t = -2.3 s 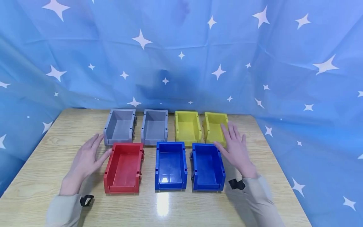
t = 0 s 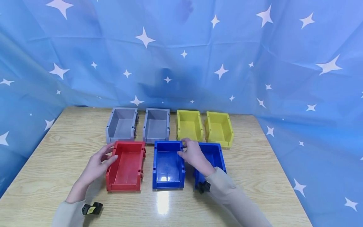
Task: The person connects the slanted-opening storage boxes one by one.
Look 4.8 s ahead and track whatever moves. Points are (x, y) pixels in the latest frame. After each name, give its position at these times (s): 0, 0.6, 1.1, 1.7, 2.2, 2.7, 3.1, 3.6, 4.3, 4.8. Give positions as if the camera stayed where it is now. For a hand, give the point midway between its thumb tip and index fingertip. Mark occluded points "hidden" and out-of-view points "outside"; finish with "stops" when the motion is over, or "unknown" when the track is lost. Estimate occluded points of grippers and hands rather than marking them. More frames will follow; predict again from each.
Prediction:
blue storage box: (169, 165) (169, 165) (167, 164) (161, 160) (160, 160) (159, 161) stops
right hand: (183, 147) (184, 151) (184, 150) (179, 146) (178, 145) (178, 146) (177, 147) (177, 147) (171, 142) (143, 153)

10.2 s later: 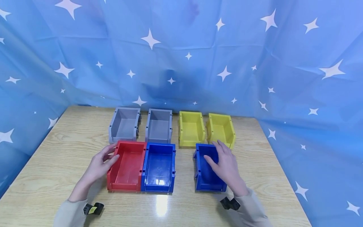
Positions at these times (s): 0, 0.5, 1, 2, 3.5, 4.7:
blue storage box: (211, 168) (211, 168) (211, 167) (209, 165) (194, 163) (192, 164)
right hand: (214, 150) (225, 154) (227, 156) (226, 154) (211, 149) (198, 148)

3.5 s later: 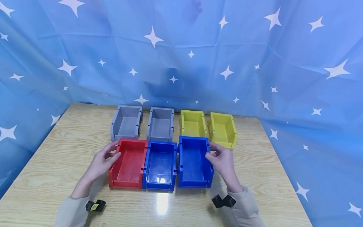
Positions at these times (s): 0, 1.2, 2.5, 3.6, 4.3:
right hand: (213, 149) (200, 147) unknown

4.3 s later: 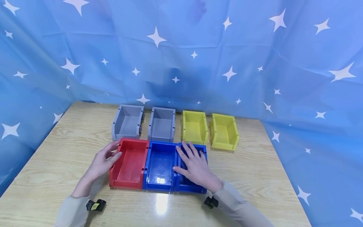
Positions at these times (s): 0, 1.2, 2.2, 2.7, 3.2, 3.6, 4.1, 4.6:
right hand: (179, 157) (187, 149) (231, 128) (240, 126) (240, 127) (240, 127) (241, 128) (246, 129)

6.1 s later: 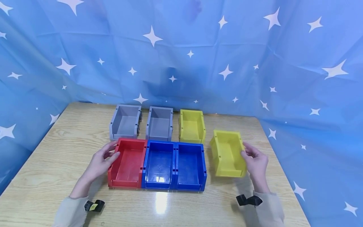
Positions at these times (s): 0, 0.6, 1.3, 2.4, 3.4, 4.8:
yellow storage box: (229, 154) (227, 162) (224, 163) (223, 163) (222, 164) (221, 166)
right hand: (248, 148) (247, 155) (244, 156) (216, 154) (212, 156) (210, 159)

